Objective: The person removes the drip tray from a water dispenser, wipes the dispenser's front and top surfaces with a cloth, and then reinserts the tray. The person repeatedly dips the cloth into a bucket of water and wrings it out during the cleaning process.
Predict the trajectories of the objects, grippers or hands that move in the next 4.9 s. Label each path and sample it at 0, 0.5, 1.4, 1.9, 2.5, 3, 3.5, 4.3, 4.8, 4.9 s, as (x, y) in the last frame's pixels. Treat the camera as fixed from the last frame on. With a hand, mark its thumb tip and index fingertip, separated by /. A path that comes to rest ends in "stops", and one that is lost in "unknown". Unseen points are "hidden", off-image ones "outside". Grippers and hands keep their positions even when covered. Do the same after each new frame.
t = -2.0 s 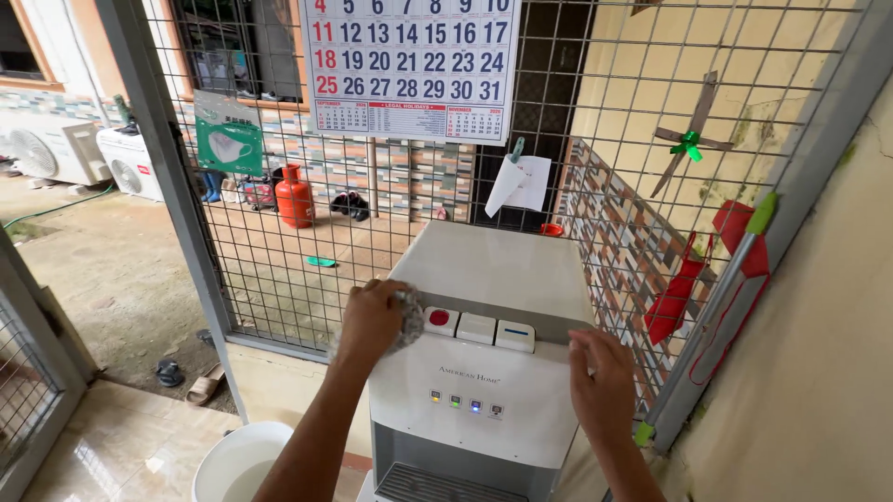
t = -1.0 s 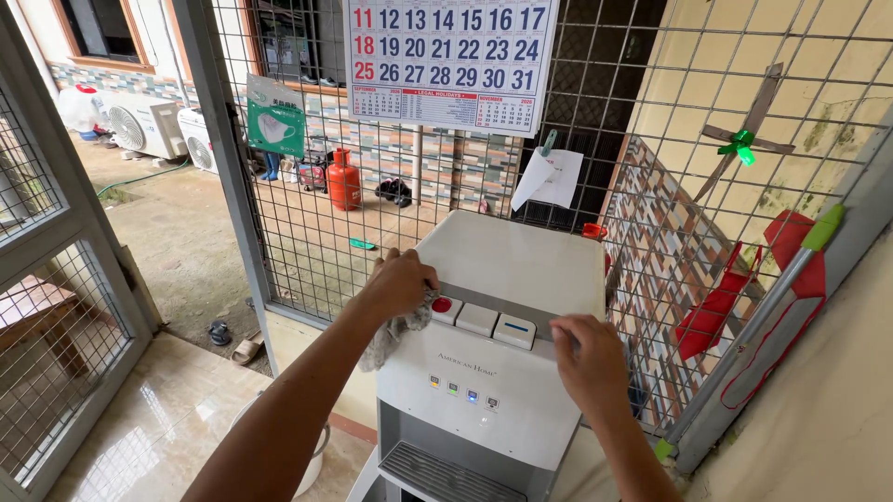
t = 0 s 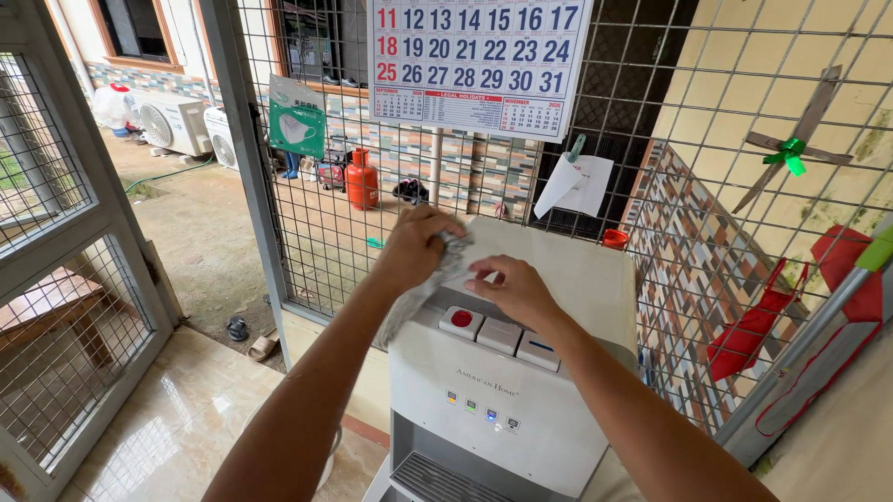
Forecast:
grey patterned cloth: (435, 276) (441, 297) (449, 288) (445, 285) (451, 287) (449, 285) (443, 285) (436, 286) stops
left hand: (436, 240)/(459, 234) (437, 283)/(456, 273) (439, 278)/(455, 267) (435, 275)/(453, 267) (437, 276)/(451, 265) (437, 274)/(451, 263) (434, 274)/(449, 264) (423, 276)/(438, 263) (418, 271)/(431, 258) (420, 270)/(433, 256)
right hand: (470, 289)/(474, 275) (461, 315)/(467, 309) (475, 310)/(483, 302) (465, 314)/(473, 307) (472, 303)/(478, 297) (470, 300)/(473, 294) (465, 304)/(471, 304) (462, 303)/(460, 302) (459, 298)/(458, 297) (464, 302)/(467, 297)

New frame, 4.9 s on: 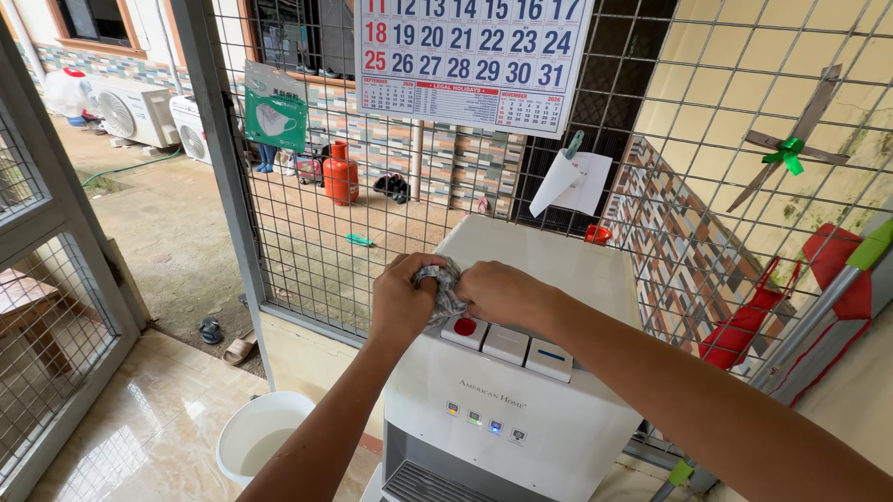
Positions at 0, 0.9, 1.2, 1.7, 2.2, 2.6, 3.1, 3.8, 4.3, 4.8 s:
left hand: (426, 280)/(441, 264) (430, 255)/(441, 240) (426, 257)/(437, 241) (425, 249)/(433, 234) (424, 248)/(430, 234) (426, 258)/(435, 246) (430, 263)/(439, 251) (407, 270)/(417, 251) (434, 262)/(443, 246) (441, 261)/(451, 247)
right hand: (473, 313)/(477, 307) (490, 298)/(498, 292) (486, 288)/(491, 290) (485, 254)/(484, 255) (478, 295)/(484, 287) (468, 310)/(480, 317) (472, 315)/(482, 311) (454, 325)/(459, 302) (481, 325)/(500, 307) (479, 332)/(499, 308)

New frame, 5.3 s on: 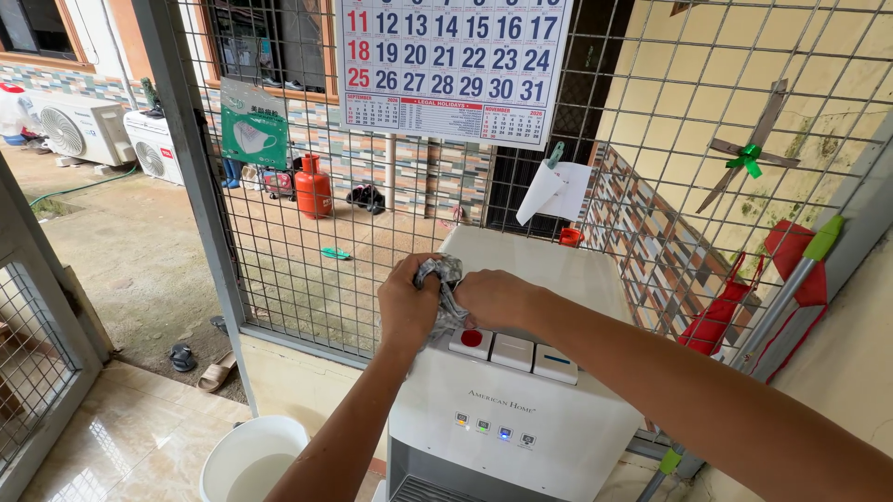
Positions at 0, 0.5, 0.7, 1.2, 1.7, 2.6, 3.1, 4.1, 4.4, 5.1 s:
grey patterned cloth: (445, 296) (457, 298) (458, 300) (449, 310) (397, 325) outside outside (408, 343) (450, 443) (556, 384)
left hand: (430, 276)/(437, 261) (437, 277)/(445, 262) (436, 277)/(446, 262) (429, 276)/(437, 261) (366, 253)/(367, 261) (322, 370)/(366, 379) outside/(361, 450) (406, 348)/(412, 336) (473, 365)/(475, 348) (572, 424)/(580, 387)
right hand: (474, 326)/(485, 313) (483, 336)/(498, 318) (483, 341)/(497, 328) (474, 337)/(495, 330) (452, 250)/(441, 257) (408, 455)/(379, 450) (421, 442)/(408, 440) (452, 422)/(437, 412) (454, 443)/(445, 424) (531, 479)/(514, 477)

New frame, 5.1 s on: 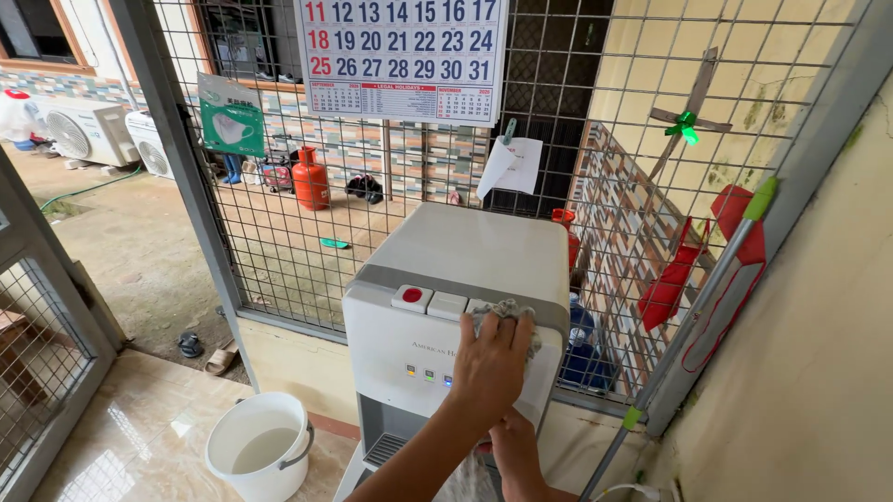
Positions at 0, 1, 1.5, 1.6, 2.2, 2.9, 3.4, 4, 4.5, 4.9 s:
grey patterned cloth: (500, 318) (546, 434) (481, 388) (461, 380) (486, 339) (475, 351) (423, 363) (379, 358) (413, 373) (489, 383)
left hand: (512, 350)/(519, 319) (549, 425)/(557, 396) (474, 363)/(455, 339) (446, 347)/(420, 326) (491, 318)/(483, 295) (466, 309)/(459, 291) (375, 296)/(372, 283) (379, 276)/(390, 268) (386, 318)/(372, 288) (485, 380)/(468, 350)
right hand: (489, 407)/(477, 409) (561, 439)/(552, 443) (504, 431)/(506, 431) (481, 430)/(483, 423) (477, 408)/(480, 427) (471, 424)/(476, 427) (479, 383)/(475, 394) (405, 391)/(404, 396) (458, 384)/(457, 381) (539, 399)/(543, 396)

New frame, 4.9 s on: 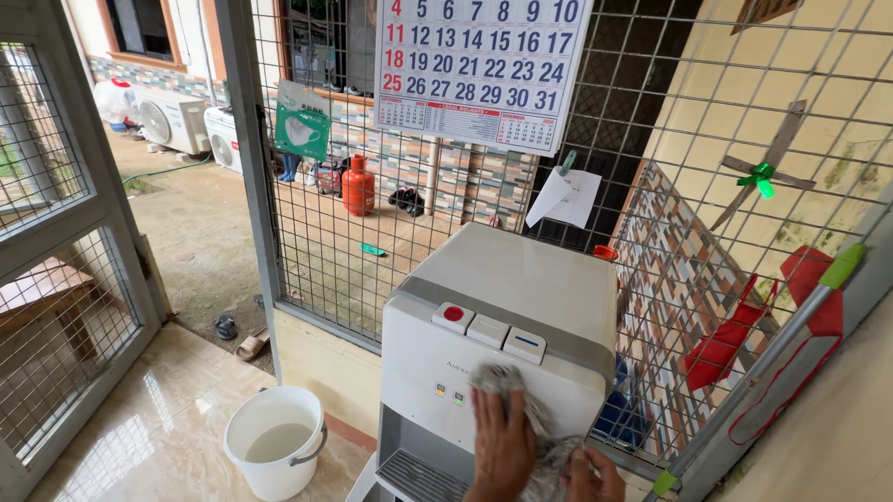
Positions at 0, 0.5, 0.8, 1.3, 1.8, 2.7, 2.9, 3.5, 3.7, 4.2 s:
grey patterned cloth: (527, 425) (436, 438) (488, 454) (538, 436) outside (572, 413) (530, 440) (457, 489) (470, 490) (477, 496)
left hand: (527, 422)/(513, 388) (406, 402)/(382, 391) (472, 425)/(443, 411) (615, 428)/(601, 377) outside/(573, 488) (576, 431)/(563, 389) (522, 423)/(493, 389) (415, 461)/(413, 464) (424, 458)/(426, 460) (482, 457)/(471, 456)
right hand: (577, 453)/(582, 450) (455, 496)/(460, 479) outside (621, 493)/(623, 493) outside (622, 458)/(623, 456) (582, 474)/(584, 471) (508, 496)/(511, 496) (519, 468)/(519, 468) (503, 457)/(501, 444)

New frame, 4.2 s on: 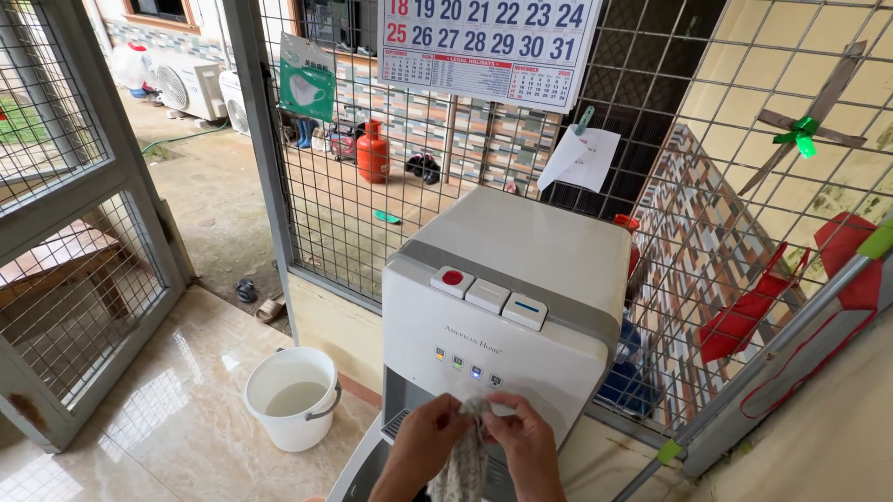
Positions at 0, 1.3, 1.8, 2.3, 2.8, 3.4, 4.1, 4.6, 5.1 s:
grey patterned cloth: (465, 453) (510, 295) (433, 344) (491, 323) (429, 332) (398, 349) (546, 176) (551, 274) (489, 216)
left hand: (468, 418)/(458, 417) (542, 314)/(527, 300) (438, 293)/(439, 273) (556, 332)/(554, 305) (437, 267)/(434, 256) (396, 278)/(407, 260) (549, 112)/(575, 101) (591, 304)/(592, 285) (499, 235)/(497, 226)
right hand: (493, 419)/(491, 407) (516, 401)/(510, 400) (454, 364)/(452, 369) (545, 377)/(544, 374) (454, 385)/(461, 355) (426, 390)/(430, 357) (577, 207)/(570, 199) (610, 244)/(594, 244) (639, 243)/(623, 242)

